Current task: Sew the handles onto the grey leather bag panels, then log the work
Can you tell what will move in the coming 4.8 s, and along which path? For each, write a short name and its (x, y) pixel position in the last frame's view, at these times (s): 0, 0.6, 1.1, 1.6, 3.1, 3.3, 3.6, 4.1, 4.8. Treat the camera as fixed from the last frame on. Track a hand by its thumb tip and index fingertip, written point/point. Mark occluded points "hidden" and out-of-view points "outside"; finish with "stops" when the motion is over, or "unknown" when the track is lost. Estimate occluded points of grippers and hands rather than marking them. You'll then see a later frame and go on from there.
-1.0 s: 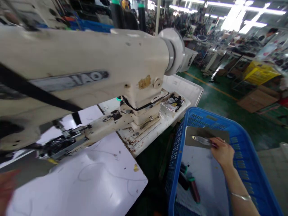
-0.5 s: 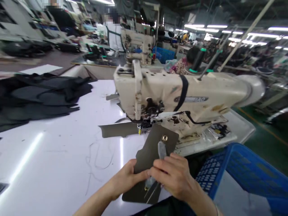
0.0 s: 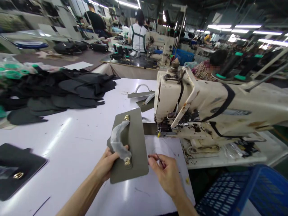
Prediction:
grey leather panel with wrapped handle: (128, 145) (146, 116) (147, 113) (147, 113) (131, 118) (125, 124) (126, 142) (131, 141) (139, 139)
grey leather panel with wrapped handle: (149, 129) (149, 129) (149, 129) (149, 129) (149, 129) (149, 129) (149, 129) (149, 129) (141, 123)
pink-handled thread snips: (160, 162) (166, 140) (166, 136) (165, 137) (163, 136) (165, 137) (167, 143) (168, 140) (151, 139)
left hand: (129, 149)/(127, 148) (147, 121)/(146, 119) (148, 117)/(148, 114) (148, 116)/(148, 114) (139, 126)/(137, 122) unknown
right hand: (152, 159)/(150, 161) (157, 135)/(154, 144) (157, 131)/(154, 139) (156, 132)/(152, 138) (157, 131)/(157, 141) (158, 131)/(159, 139) (159, 138)/(163, 149) (160, 134)/(162, 145) (147, 134)/(140, 135)

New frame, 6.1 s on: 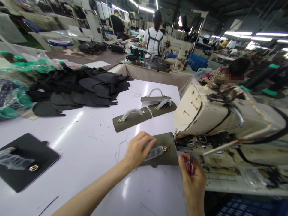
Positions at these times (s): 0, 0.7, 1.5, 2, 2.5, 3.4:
grey leather panel with wrapped handle: (155, 151) (155, 154) (159, 156) stops
pink-handled thread snips: (191, 164) (186, 158) (189, 159) (190, 159) (190, 159) (183, 164)
left hand: (153, 144)/(154, 143) (168, 165)/(168, 176) (168, 160)/(168, 173) (170, 160)/(170, 175) (169, 161)/(169, 176) (171, 162)/(169, 181)
right hand: (180, 160)/(182, 158) (177, 155)/(176, 157) (178, 158)/(175, 154) (181, 157)/(178, 161) (180, 157)/(176, 159) (177, 160)/(175, 170)

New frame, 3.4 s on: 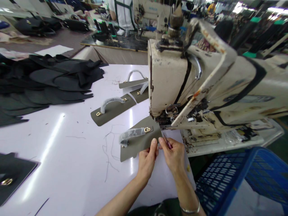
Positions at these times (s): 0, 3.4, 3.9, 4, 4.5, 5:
grey leather panel with wrapped handle: (140, 138) (124, 127) (125, 138) (127, 144) (155, 156) (156, 149)
pink-handled thread snips: (166, 141) (160, 130) (161, 130) (161, 131) (168, 133) (168, 132)
left hand: (156, 142)/(156, 158) (153, 121)/(154, 120) (152, 124)/(150, 120) unknown
right hand: (161, 139)/(160, 148) (154, 124)/(151, 135) (154, 125)/(151, 134) (154, 126)/(151, 134) (158, 129)/(161, 138) (158, 129)/(158, 135)

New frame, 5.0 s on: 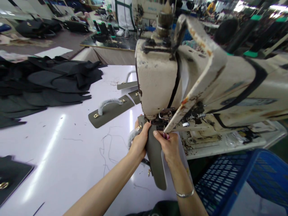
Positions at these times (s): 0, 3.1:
grey leather panel with wrapped handle: (153, 153) (151, 142)
right hand: (155, 132)/(155, 138) (158, 128)/(158, 131)

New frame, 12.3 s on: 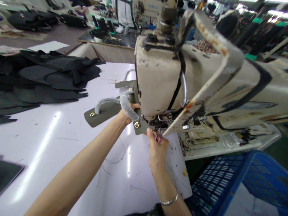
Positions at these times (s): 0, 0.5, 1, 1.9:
grey leather panel with wrapped handle: (137, 112) (135, 108) (126, 116) (131, 140)
pink-handled thread snips: (158, 137) (155, 135) (157, 134) (165, 135)
right hand: (150, 130)/(147, 139) (147, 128)/(147, 139) (149, 127)/(150, 139) (154, 131)/(160, 142)

